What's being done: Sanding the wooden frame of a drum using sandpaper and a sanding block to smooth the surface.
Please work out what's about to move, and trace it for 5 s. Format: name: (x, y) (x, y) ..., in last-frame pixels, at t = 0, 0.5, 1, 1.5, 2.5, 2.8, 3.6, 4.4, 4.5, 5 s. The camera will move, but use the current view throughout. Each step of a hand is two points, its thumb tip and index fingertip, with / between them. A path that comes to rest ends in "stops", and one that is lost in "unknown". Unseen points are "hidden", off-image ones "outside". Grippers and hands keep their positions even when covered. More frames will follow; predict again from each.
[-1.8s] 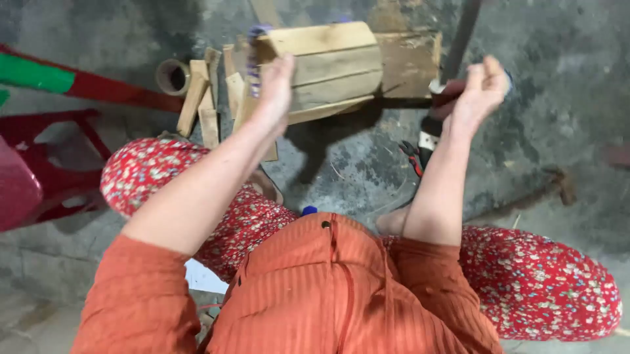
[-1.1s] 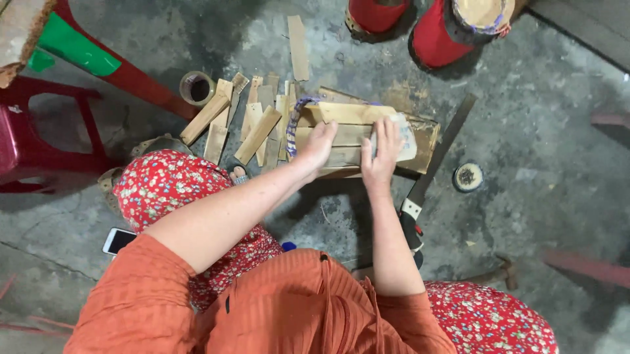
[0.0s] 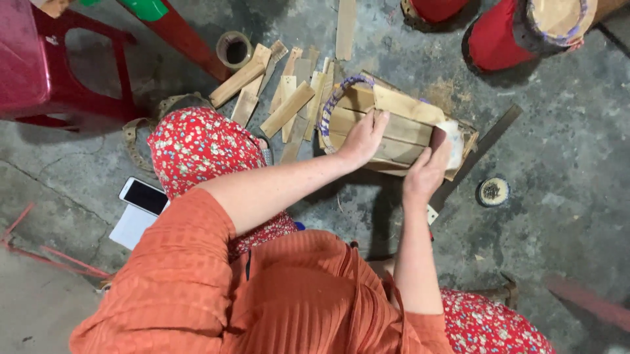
wooden slatted drum frame: (384, 124) (380, 125) (380, 126) (385, 138) (387, 127) (383, 126) (392, 123) (388, 129) (389, 128) (394, 132)
maroon sandpaper sheet with white backing: (447, 143) (406, 136) (437, 141) (452, 143) (440, 143) (429, 140) (443, 140) (437, 140) (438, 142) (444, 146)
left hand: (393, 113)/(391, 122) (385, 114)/(384, 123) (390, 121)/(382, 121) (401, 163)/(391, 150) (398, 162)/(403, 143) (395, 159)/(396, 150) (374, 156)/(389, 140) (384, 122)/(378, 119) (384, 122)/(378, 119) (387, 106)/(377, 109)
right hand: (429, 150)/(444, 139) (385, 148)/(401, 130) (421, 149)/(436, 137) (436, 149)/(443, 143) (420, 154)/(429, 136) (407, 153)/(414, 132) (427, 151)/(434, 135) (413, 152)/(422, 133) (415, 151)/(426, 132) (424, 155)/(434, 132)

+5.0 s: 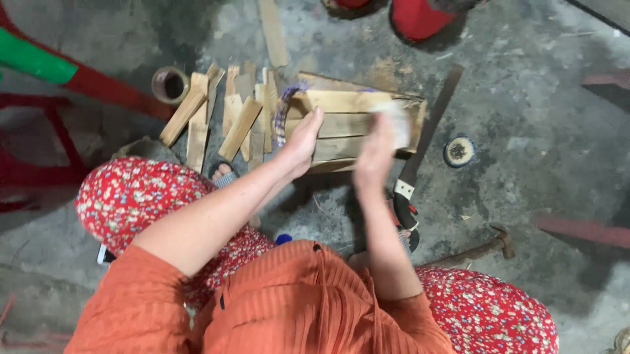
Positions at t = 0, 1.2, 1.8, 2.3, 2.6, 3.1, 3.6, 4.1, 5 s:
maroon sandpaper sheet with white backing: (392, 125) (351, 126) (421, 125) (379, 122) (422, 128) (389, 123) (336, 126) (398, 120) (401, 114)
left hand: (323, 104)/(319, 107) (340, 159)/(341, 150) (340, 150)/(335, 137) (338, 145)/(339, 125) (332, 137)/(335, 126) (329, 137)/(314, 142) (326, 142)/(322, 141) (327, 141)/(320, 123) (330, 139)/(326, 117)
right hand: (376, 139)/(379, 115) (329, 146)/(334, 123) (412, 131)/(417, 119) (358, 137)/(363, 114) (409, 131)/(418, 117) (366, 137)/(367, 116) (325, 141)/(318, 119) (380, 137)/(387, 117) (387, 136)/(391, 114)

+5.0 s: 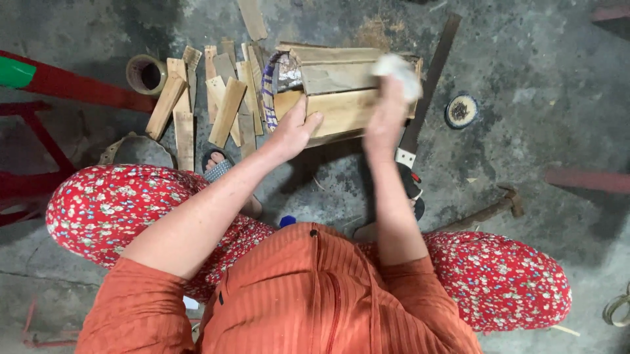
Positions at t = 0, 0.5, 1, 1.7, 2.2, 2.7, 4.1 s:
maroon sandpaper sheet with white backing: (398, 77) (342, 94) (388, 87) (397, 87) (386, 85) (339, 87) (380, 93)
left hand: (321, 115)/(315, 90) (309, 86)/(316, 82) (305, 88)/(305, 87) (332, 142)/(323, 104) (328, 131)/(320, 102) (326, 124)/(326, 94) (312, 90)/(310, 82)
right hand: (384, 103)/(386, 78) (324, 121)/(320, 96) (373, 111)/(374, 85) (381, 104)/(391, 84) (367, 106)/(375, 84) (330, 121)/(322, 99) (363, 112)/(368, 90)

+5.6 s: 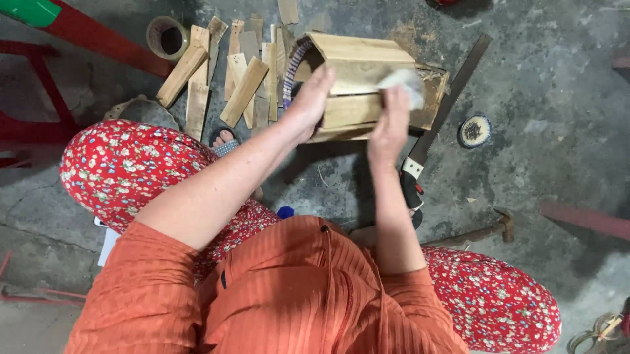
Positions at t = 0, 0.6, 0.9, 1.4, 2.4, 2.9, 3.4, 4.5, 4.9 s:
maroon sandpaper sheet with white backing: (402, 88) (382, 85) (402, 87) (437, 96) (419, 91) (356, 95) (409, 75) (412, 92) (397, 88)
left hand: (331, 67)/(339, 65) (358, 98)/(350, 75) (345, 89)/(353, 103) (352, 88)/(353, 75) (343, 69)/(335, 66) (332, 66)/(331, 63) (357, 102)/(340, 87) (339, 64)/(331, 62) (328, 60)/(325, 57)
right hand: (389, 111)/(391, 89) (369, 115)/(372, 89) (384, 109)/(390, 87) (420, 109)/(434, 92) (403, 110)/(410, 85) (343, 126)/(339, 101) (395, 102)/(405, 82) (396, 113)/(398, 89) (381, 113)/(387, 90)

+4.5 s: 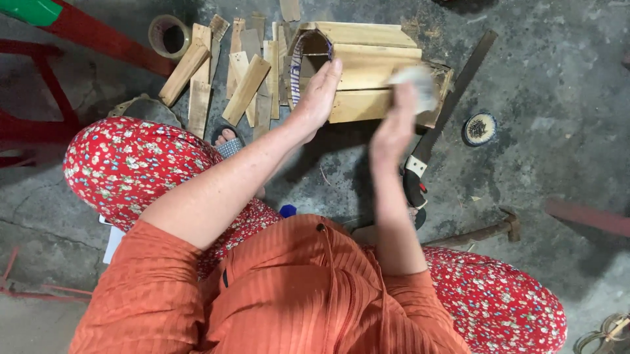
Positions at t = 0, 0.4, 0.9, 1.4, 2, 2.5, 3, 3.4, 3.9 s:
wooden slatted drum frame: (356, 73) (354, 71) (354, 66) (351, 65) (335, 34) (391, 68) stops
maroon sandpaper sheet with white backing: (413, 88) (398, 85) (422, 78) (381, 86) (467, 93) (469, 91) (453, 136) (448, 111) (451, 123)
thin pale wooden slat: (290, 10) (290, 10) (290, 10) (290, 10) (290, 10) (290, 10) (290, 10) outside outside
left hand: (338, 61)/(331, 59) (327, 57)/(325, 54) (317, 47)/(313, 48) (312, 48)/(310, 49) (386, 66)/(385, 78) (418, 98)/(413, 78) (259, 9)/(264, 7) (291, 9)/(275, 4) outside
right hand: (397, 110)/(399, 86) (382, 110)/(387, 87) (406, 109)/(408, 84) (374, 113)/(367, 90) (451, 116)/(460, 100) (453, 124)/(458, 104) (450, 145)/(461, 131) (420, 125)/(436, 118) (448, 128)/(455, 118)

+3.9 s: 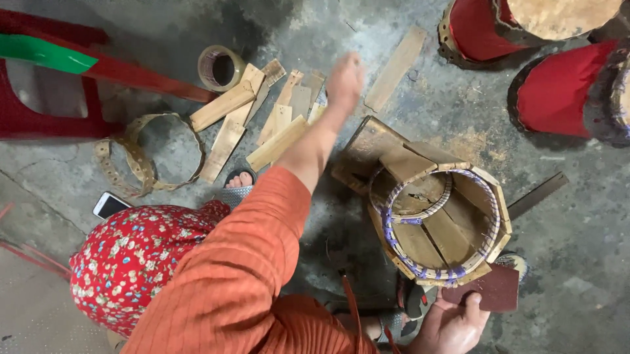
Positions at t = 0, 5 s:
wooden slatted drum frame: (440, 218) (447, 306)
maroon sandpaper sheet with white backing: (482, 288) outside
left hand: (363, 66)/(359, 64) (427, 254)/(422, 248)
right hand: (477, 294)/(489, 282) outside

